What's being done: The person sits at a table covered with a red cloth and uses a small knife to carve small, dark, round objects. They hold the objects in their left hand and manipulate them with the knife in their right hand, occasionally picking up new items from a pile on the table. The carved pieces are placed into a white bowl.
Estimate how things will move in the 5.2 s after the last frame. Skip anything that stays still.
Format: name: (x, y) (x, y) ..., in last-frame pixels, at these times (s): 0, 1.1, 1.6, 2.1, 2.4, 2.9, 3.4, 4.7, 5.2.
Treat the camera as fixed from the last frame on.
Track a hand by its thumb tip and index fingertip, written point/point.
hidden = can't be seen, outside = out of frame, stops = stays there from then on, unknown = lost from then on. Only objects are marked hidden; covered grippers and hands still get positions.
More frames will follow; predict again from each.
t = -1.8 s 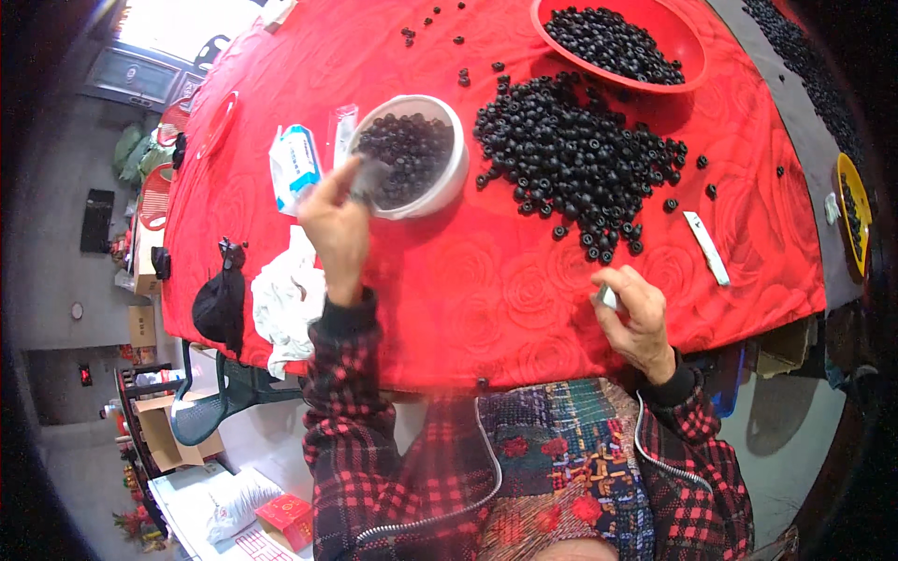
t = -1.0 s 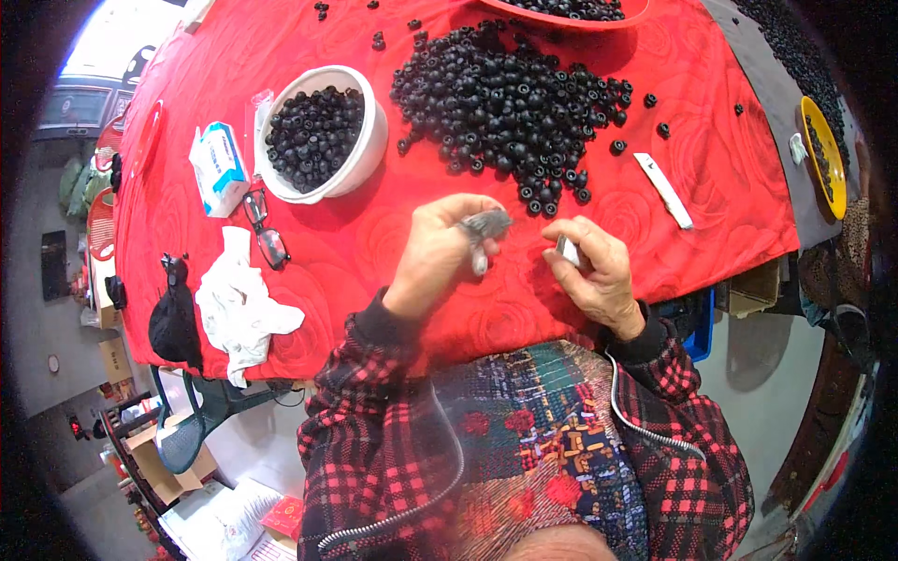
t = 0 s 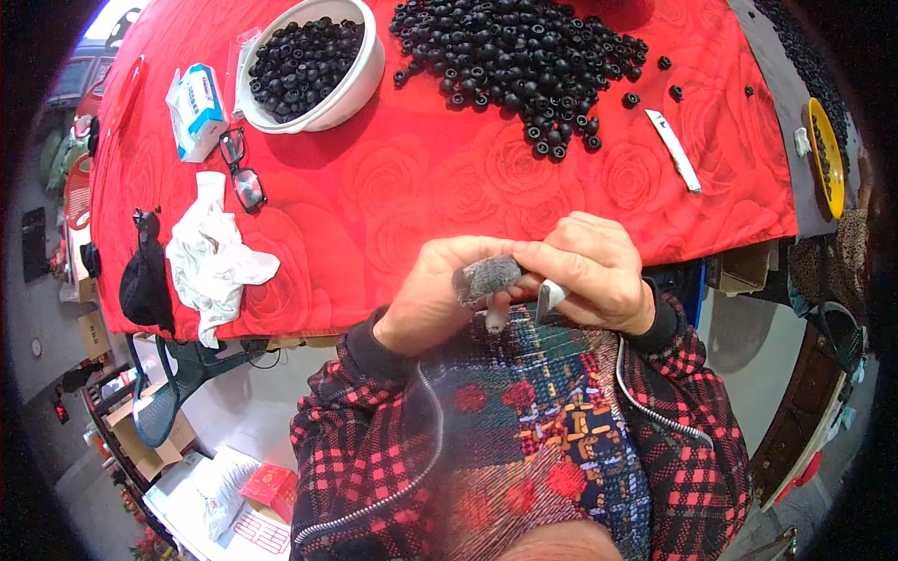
small knife with white-wrapped handle: (550, 296) (542, 232) (538, 232) (536, 235) (556, 243) (529, 254) (543, 229) (536, 225) (539, 241)
small black round bead: (519, 265) (521, 243) (520, 244) (519, 247) (494, 208) (513, 241) (508, 233) (519, 242) (496, 215)
left hand: (517, 268)/(532, 261) (497, 245)/(519, 231) (495, 244)/(517, 233) (496, 246)/(517, 236) (471, 204)/(499, 204) (492, 235)/(513, 240) (486, 239)/(507, 220) (501, 240)/(521, 232) (492, 223)/(504, 214)
right hand: (538, 294)/(522, 248) (546, 245)/(538, 217) (543, 247)/(536, 220) (540, 249)/(535, 228) (546, 267)/(537, 238) (520, 264)/(521, 224) (541, 247)/(536, 213) (541, 237)/(532, 217) (546, 247)/(536, 229)

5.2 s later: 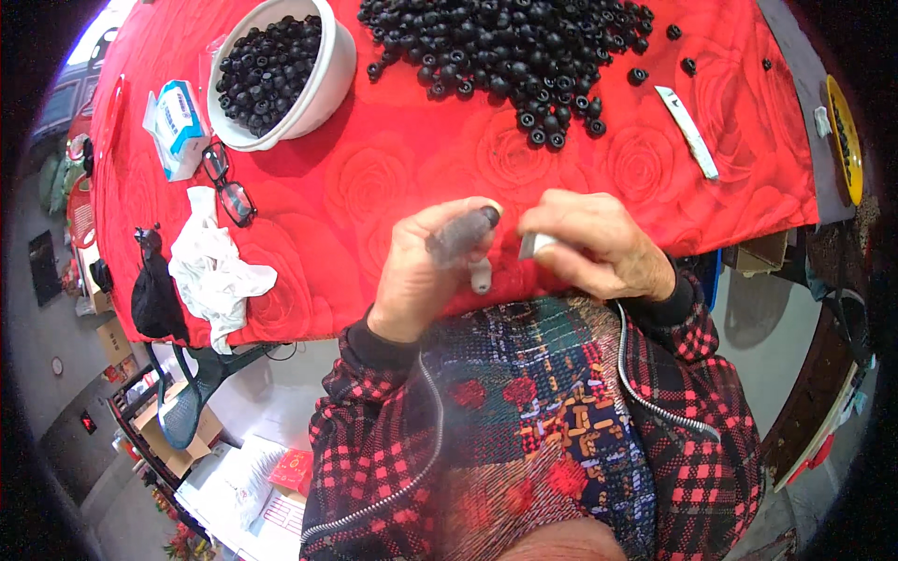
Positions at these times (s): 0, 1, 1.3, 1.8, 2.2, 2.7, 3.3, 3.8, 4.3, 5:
small knife with white-wrapped handle: (536, 244) (542, 280) (549, 258) (526, 211) (524, 218) (525, 218) (505, 289) (514, 251) (530, 237) (519, 229)
small black round bead: (488, 216) (517, 264) (502, 232) (502, 232) (505, 235) (504, 235) (482, 212) (495, 235) (494, 252) (497, 245)
left hand: (484, 225)/(498, 212) (500, 266)/(519, 262) (483, 239)/(503, 220) (481, 241)/(504, 219) (480, 242)/(505, 218) (478, 242)/(503, 217) (465, 224)/(493, 211) (474, 235)/(505, 236) (475, 267)/(496, 235) (475, 255)/(497, 231)
right hand: (544, 250)/(532, 231) (534, 299)/(520, 259) (540, 274)/(528, 245) (533, 229)/(526, 203) (534, 234)/(524, 209) (534, 234)/(525, 210) (527, 286)/(514, 269) (513, 262)/(504, 226) (535, 257)/(524, 215) (528, 247)/(517, 219)

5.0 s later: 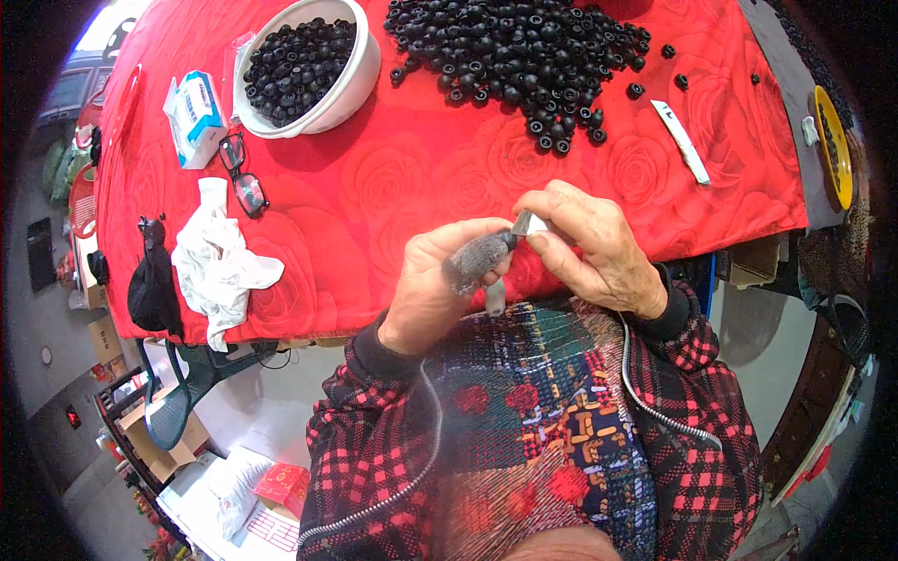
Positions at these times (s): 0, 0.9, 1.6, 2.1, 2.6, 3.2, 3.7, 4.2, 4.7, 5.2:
small knife with white-wrapped handle: (529, 223) (531, 220) (551, 220) (551, 211) (516, 260) (583, 172) (582, 183) (583, 184) (580, 184) (554, 225)
small black round bead: hidden hidden hidden hidden hidden hidden hidden (451, 171) (477, 194) (510, 223)
left hand: (487, 248)/(507, 227) (497, 243)/(508, 219) (497, 243)/(499, 212) (481, 252)/(494, 227) (476, 234)/(501, 225) (273, 89)/(255, 65) (489, 106)/(475, 87) (468, 181)/(450, 145) (465, 177)/(452, 162) (483, 218)/(515, 227)
right hand: (537, 241)/(527, 214) (541, 234)/(530, 211) (529, 241)/(524, 217) (525, 231)/(520, 224) (521, 268)/(495, 228) (565, 177)/(556, 162) (560, 189)/(557, 172) (559, 188)/(554, 171) (557, 188)/(552, 172) (518, 238)/(510, 209)

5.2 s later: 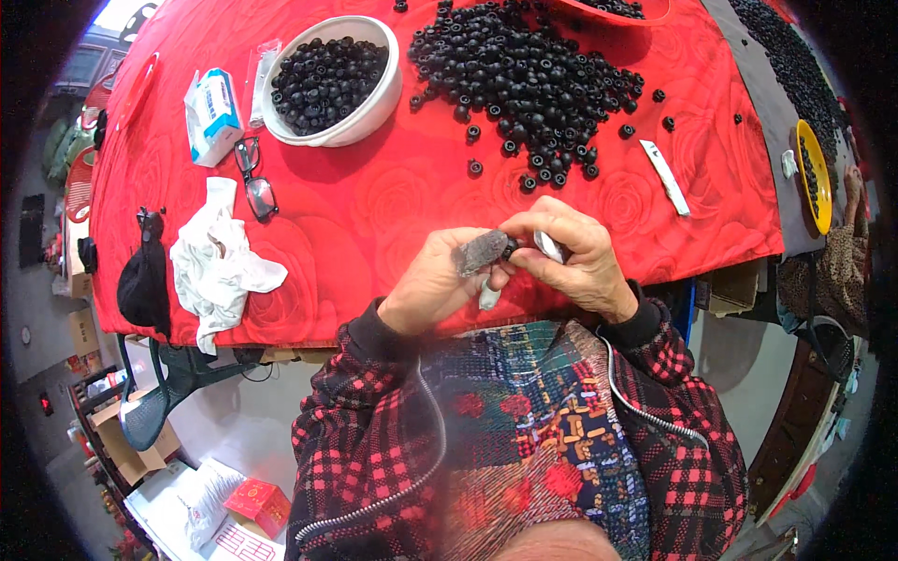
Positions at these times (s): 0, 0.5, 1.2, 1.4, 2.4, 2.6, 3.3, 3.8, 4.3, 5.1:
small knife with white-wrapped handle: (550, 247) (548, 273) (534, 238) (528, 237) (528, 248) (529, 245) (553, 222) (540, 249) (544, 303) (530, 238)
small black round bead: (511, 244) (513, 260) (508, 252) (509, 250) (514, 262) (516, 261) (501, 239) (507, 247) (512, 292) (506, 258)
left hand: (488, 238)/(514, 248) (493, 256)/(516, 260) (498, 264)/(515, 245) (496, 263)/(514, 241) (494, 265)/(513, 254) (497, 263)/(514, 254) (489, 249)/(500, 231) (489, 264)/(492, 240) (502, 283)/(515, 291) (488, 257)/(511, 254)
right hand: (517, 258)/(512, 231) (522, 276)/(516, 249) (542, 246)/(534, 228) (536, 247)/(527, 228) (536, 254)/(526, 242) (536, 255)/(530, 241) (549, 238)/(540, 223) (512, 271)/(509, 237) (526, 308)/(510, 275) (537, 247)/(524, 232)

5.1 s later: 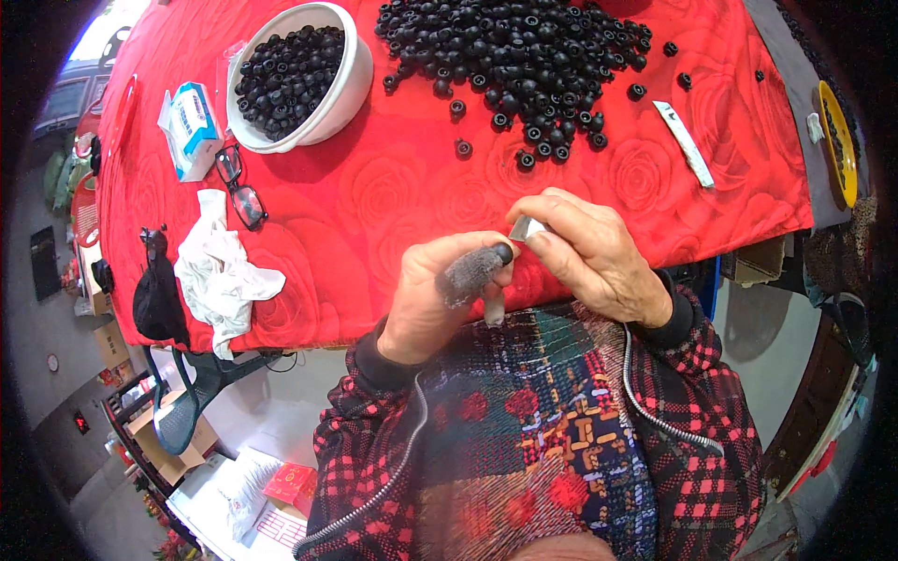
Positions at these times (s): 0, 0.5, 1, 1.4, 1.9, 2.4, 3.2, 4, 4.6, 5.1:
small knife with white-wrapped handle: (528, 229) (528, 237) (530, 243) (557, 234) (555, 301) (523, 242) stops
right hand: (536, 239)/(521, 222) (536, 246)/(524, 233) (539, 261)/(527, 249) (549, 255)/(536, 223) (517, 285)/(522, 260) (535, 248)/(520, 236) stops

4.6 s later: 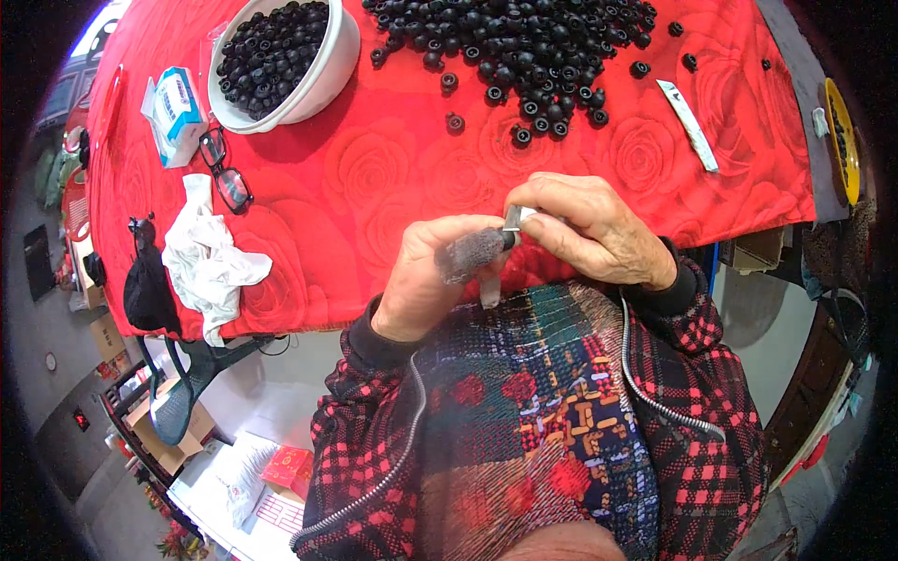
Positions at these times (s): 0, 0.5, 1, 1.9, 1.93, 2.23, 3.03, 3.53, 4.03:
small knife with white-wrapped handle: (519, 217) (521, 220) (535, 235) (544, 200) (541, 201) (539, 207) (558, 271) (568, 301) (573, 238)
small black round bead: (455, 123) (455, 123) (455, 123) (455, 123) (455, 123) (462, 119) (509, 249) (516, 251) (510, 246)
left hand: (482, 238)/(508, 230) (482, 236)/(511, 233) (479, 227)/(506, 231) (314, 90)/(303, 66) (363, 108)/(361, 87) (458, 131)/(460, 110) (497, 245)/(521, 237) (509, 256)/(526, 244) (496, 253)/(518, 233)
right hand: (530, 224)/(516, 212) (534, 228)/(519, 217) (527, 249)/(510, 218) (536, 204)/(536, 186) (536, 205)/(535, 187) (533, 207)/(533, 188) (524, 261)/(507, 231) (530, 278)/(529, 249) (559, 260)/(549, 217)

